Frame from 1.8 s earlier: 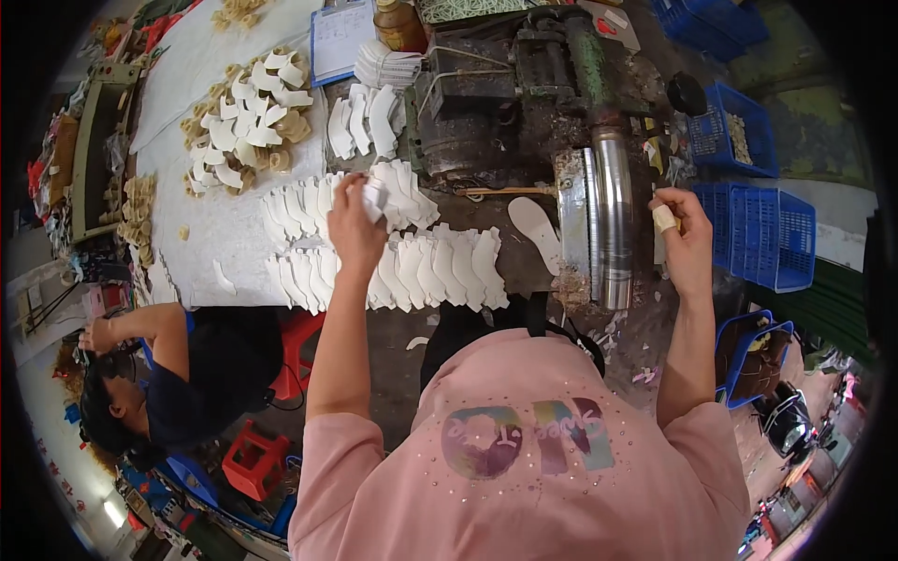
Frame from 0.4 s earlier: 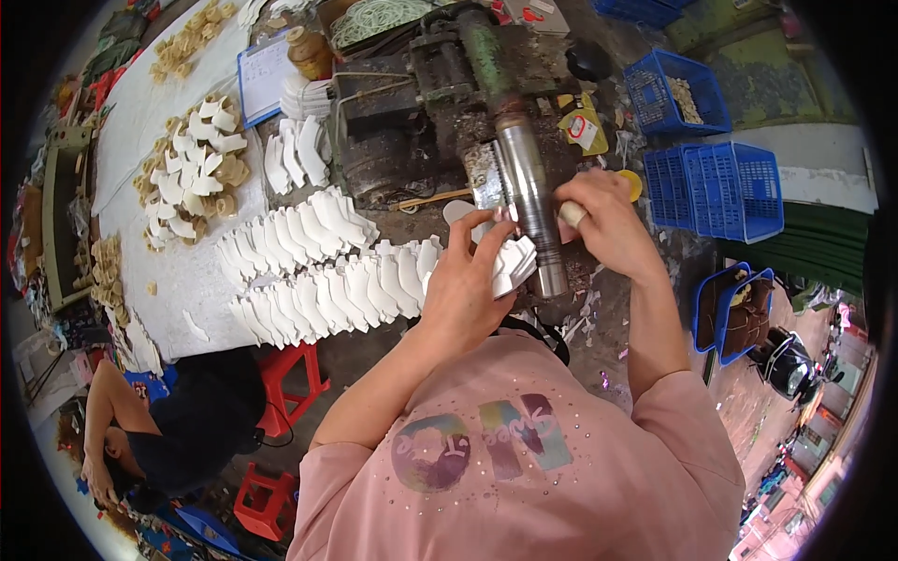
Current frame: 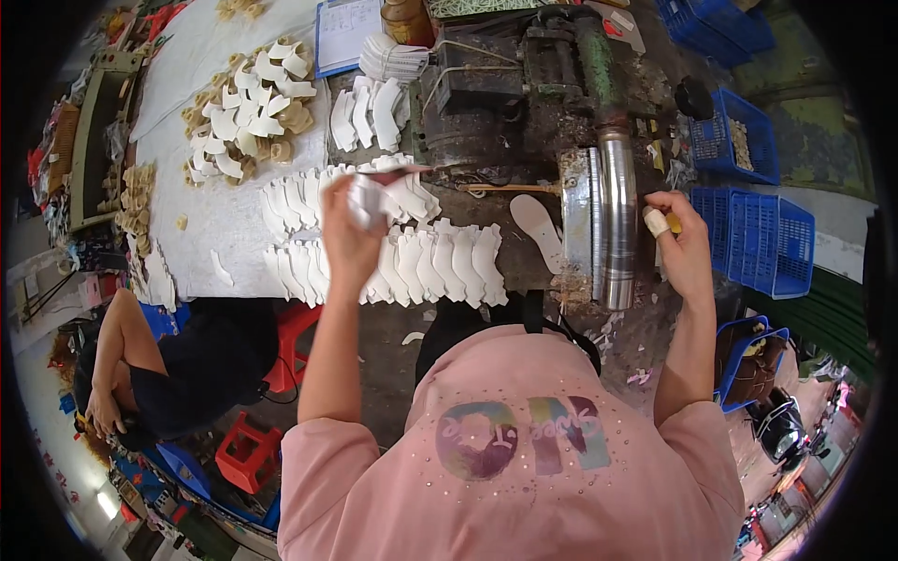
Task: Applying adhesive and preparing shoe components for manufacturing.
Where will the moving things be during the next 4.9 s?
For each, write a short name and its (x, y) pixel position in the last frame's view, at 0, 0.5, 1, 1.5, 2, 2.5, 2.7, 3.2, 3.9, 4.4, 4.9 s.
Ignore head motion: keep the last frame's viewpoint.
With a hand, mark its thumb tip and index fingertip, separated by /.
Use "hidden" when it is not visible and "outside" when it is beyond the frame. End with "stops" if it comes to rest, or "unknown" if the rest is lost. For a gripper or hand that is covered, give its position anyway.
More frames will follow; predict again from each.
stack of white and pink shoe pieces: (365, 202) (386, 222) (472, 238) (488, 228) (491, 232) (369, 223) (378, 232) (470, 241) (578, 269) (326, 194) (347, 211)
curved white and pink shoe piece: (400, 174) (368, 253) hidden hidden hidden hidden hidden hidden hidden hidden hidden
curved white and pink shoe piece: hidden hidden hidden (655, 200) (549, 235) (338, 259) (342, 265) hidden hidden hidden hidden
curved white and pink shoe piece: hidden hidden hidden hidden hidden hidden hidden hidden (628, 240) (326, 168) hidden
left hand: (380, 216)/(362, 180) (381, 249)/(383, 215) (532, 275)/(510, 203) (511, 250)/(505, 201) (504, 256)/(500, 203) (359, 239)/(364, 204) (361, 249)/(367, 217) (531, 276)/(512, 204) (560, 288)/(584, 231) (333, 209)/(320, 175) (356, 235)/(347, 200)
right hand: (651, 216)/(649, 202) (659, 212)/(658, 194) (508, 253)/(516, 237) (667, 210)/(673, 202) (654, 212)/(652, 198) (655, 211)/(654, 195) (654, 211)/(654, 194) (510, 257)/(519, 243) (637, 230)/(634, 225) (651, 213)/(647, 200) (653, 211)/(651, 193)

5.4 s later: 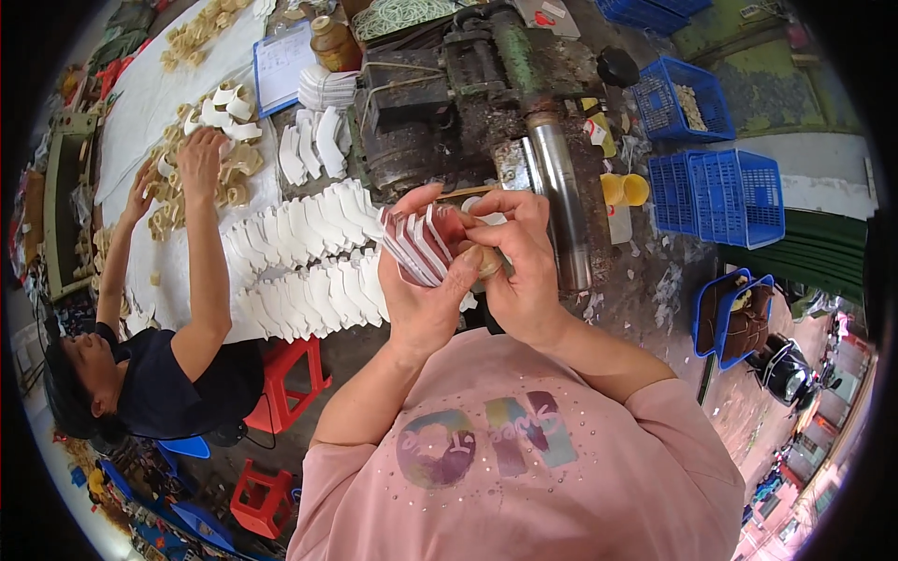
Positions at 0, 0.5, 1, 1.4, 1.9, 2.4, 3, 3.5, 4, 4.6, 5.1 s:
stack of white and pink shoe pieces: (420, 244) (521, 252) (344, 222) (307, 256) (385, 249) (437, 248) (440, 233) (525, 251) (315, 228) (286, 247) (421, 244)
curved white and pink shoe piece: hidden (593, 207) (383, 200) (274, 293) hidden hidden hidden hidden hidden hidden hidden
curved white and pink shoe piece: hidden hidden hidden hidden hidden hidden (477, 221) (587, 208) (354, 199) hidden hidden
left hand: (480, 261)/(440, 191) (513, 275)/(521, 215) (360, 239)/(336, 197) (296, 274)/(301, 243) (432, 271)/(416, 211) (486, 275)/(466, 206) (487, 243)/(468, 207) (518, 273)/(528, 216) (329, 244)/(307, 208) (292, 263)/(282, 235) (479, 260)/(438, 192)
right hand: (462, 252)/(463, 236) (610, 201)/(606, 199) (601, 190)/(598, 174) (607, 186)/(606, 170) (451, 261)/(450, 237) (474, 239)/(478, 236) (482, 243)/(491, 230) (603, 200)/(600, 194) (615, 187)/(609, 175) (607, 188)/(607, 167) (462, 250)/(461, 233)

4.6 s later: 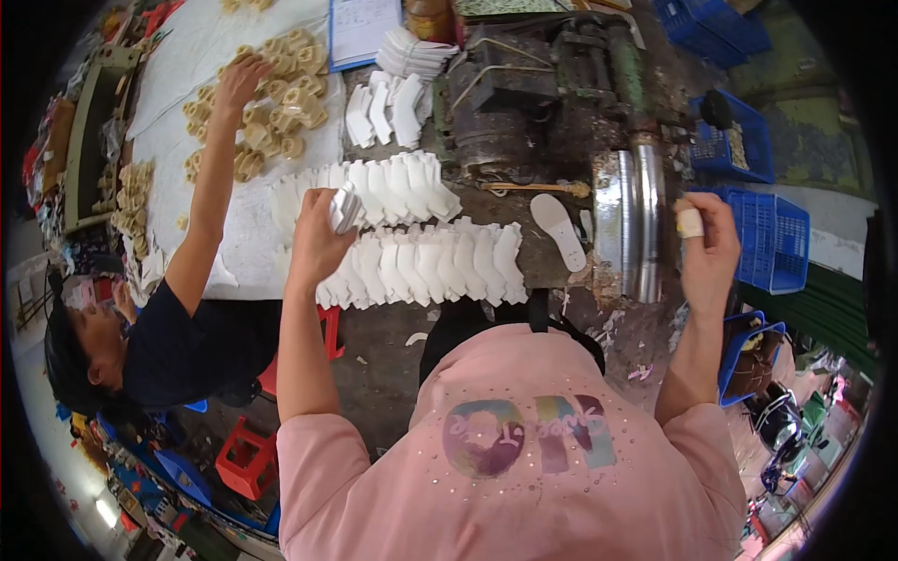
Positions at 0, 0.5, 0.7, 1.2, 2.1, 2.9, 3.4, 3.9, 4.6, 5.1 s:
stack of white and pink shoe pieces: (344, 210) (527, 234) (542, 236) (606, 262) (319, 228) (508, 233) (532, 226) (567, 241) (309, 237) (449, 227)
curved white and pink shoe piece: hidden hidden (574, 225) (649, 238) (276, 252) hidden hidden hidden hidden hidden
curved white and pink shoe piece: hidden hidden hidden hidden hidden (579, 226) (714, 220) (607, 241) (269, 267) (271, 278)
left hand: (347, 228)/(341, 197) (590, 261)/(548, 185) (593, 250)/(550, 188) (591, 283)/(612, 228) (306, 242)/(313, 214) (571, 270)/(536, 190) (563, 248)/(542, 201) (563, 273)/(562, 216) (305, 255)/(301, 226) (486, 252)/(481, 201)
right hand: (684, 214)/(688, 195) (558, 247)/(563, 230) (582, 251)/(590, 241) (663, 226)/(657, 219) (680, 209)/(681, 196) (544, 248)/(552, 230) (687, 219)/(688, 217) (668, 215)/(666, 201) (689, 202)/(690, 182) (547, 237)/(542, 218)

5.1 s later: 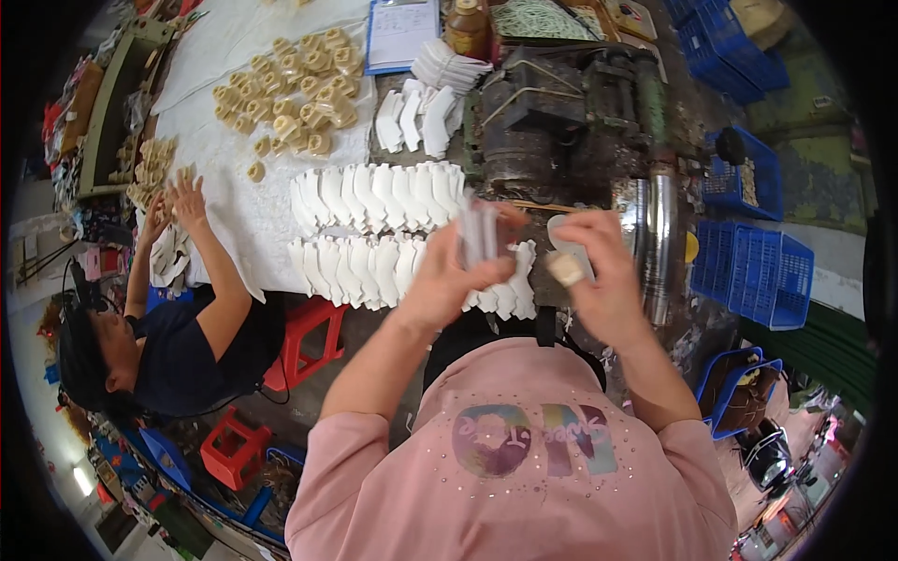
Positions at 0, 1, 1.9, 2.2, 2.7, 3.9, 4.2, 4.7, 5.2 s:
stack of white and pink shoe pieces: (478, 236) (622, 282) (322, 231) (320, 223) (554, 256) (507, 293) (515, 322) (585, 281) (525, 227)
curved white and pink shoe piece: hidden (669, 268) (301, 199) (301, 198) (301, 198) (301, 198) (301, 198) (301, 198) hidden
curved white and pink shoe piece: hidden hidden hidden hidden hidden (499, 273) (518, 281) hidden hidden
curved white and pink shoe piece: hidden hidden hidden hidden hidden hidden hidden (610, 278) (695, 251)
left hand: (511, 263)/(510, 215) (599, 298)/(629, 251) (310, 246)/(314, 221) (323, 240)/(322, 214) (590, 287)/(576, 217) (482, 305)/(502, 274) (492, 333)/(514, 312) (633, 311)/(610, 223) (571, 241)/(538, 197)
right hand: (568, 255)/(566, 237) (680, 255)/(677, 251) (702, 237)/(702, 220) (703, 229)/(703, 213) (574, 268)/(581, 254) (678, 249)/(680, 234) (693, 248)/(694, 233) (606, 288)/(617, 271) (702, 270)/(702, 266)

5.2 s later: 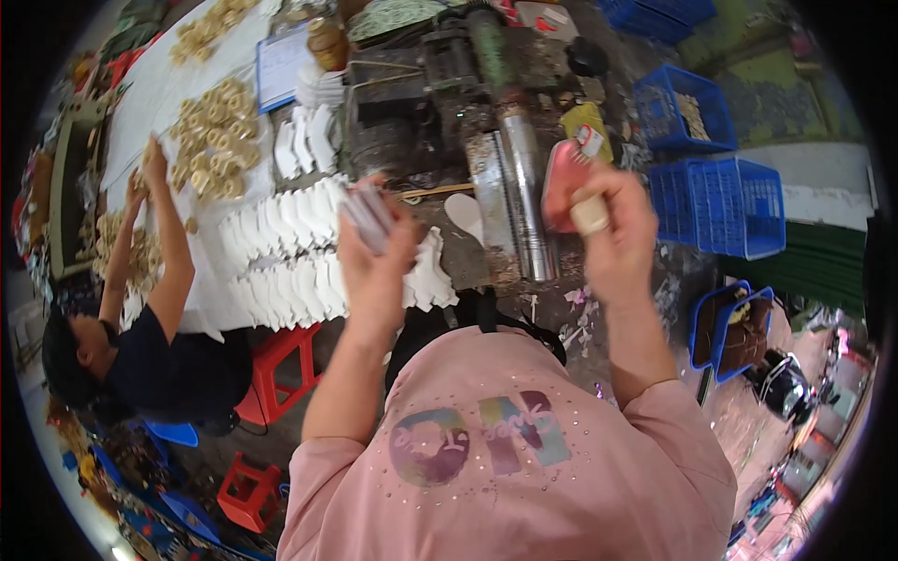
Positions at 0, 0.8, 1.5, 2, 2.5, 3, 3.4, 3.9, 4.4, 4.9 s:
stack of white and pink shoe pieces: (368, 217) (361, 266) (379, 261) (424, 253) (420, 240) (379, 216) (488, 240) (402, 307) (384, 259) (415, 241)
curved white and pink shoe piece: (563, 184) (373, 229) hidden hidden hidden hidden hidden hidden hidden hidden
curved white and pink shoe piece: hidden hidden hidden hidden (447, 224) (581, 165) (512, 219) (385, 271) hidden hidden
left hand: (414, 217)/(381, 184) (363, 278)/(359, 243) (414, 281)/(412, 231) (467, 262)/(434, 206) (466, 253)/(434, 197) (415, 225)/(393, 190) (482, 268)/(488, 215) (390, 315)/(397, 292) (416, 277)/(389, 203) (459, 246)/(430, 190)
right hand: (581, 202)/(576, 197) (577, 192)/(574, 175) (497, 246)/(491, 231) (462, 249)/(469, 239) (465, 249)/(465, 225) (607, 178)/(604, 172) (579, 187)/(568, 173) (580, 181)/(576, 167) (459, 258)/(448, 235) (460, 240)/(457, 211)

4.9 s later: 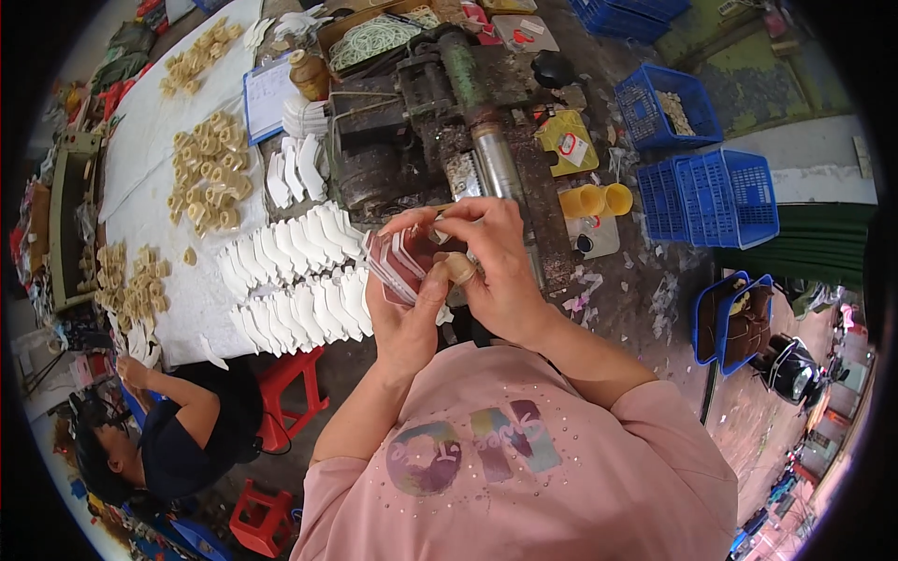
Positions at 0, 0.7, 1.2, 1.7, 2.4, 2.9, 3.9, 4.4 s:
stack of white and pink shoe pieces: (401, 262) (419, 254) (491, 264) (353, 297) (418, 265) (412, 247) (362, 334) (376, 276)
curved white and pink shoe piece: hidden (447, 237) (540, 222) (336, 291) hidden hidden hidden hidden
curved white and pink shoe piece: hidden hidden hidden hidden (443, 251) (561, 183) (344, 305) hidden
left hand: (442, 265)/(413, 213) (464, 263)/(423, 207) (475, 284)/(484, 228) (347, 319)/(344, 290) (448, 282)/(432, 232) (424, 260)/(413, 215) (352, 356)/(363, 330) (405, 283)/(384, 223)
right hand: (444, 258)/(440, 231) (468, 251)/(472, 244) (552, 211)/(540, 204) (564, 184)/(563, 179) (441, 274)/(444, 258) (579, 185)/(572, 175) (552, 190)/(548, 174) (420, 277)/(407, 254)

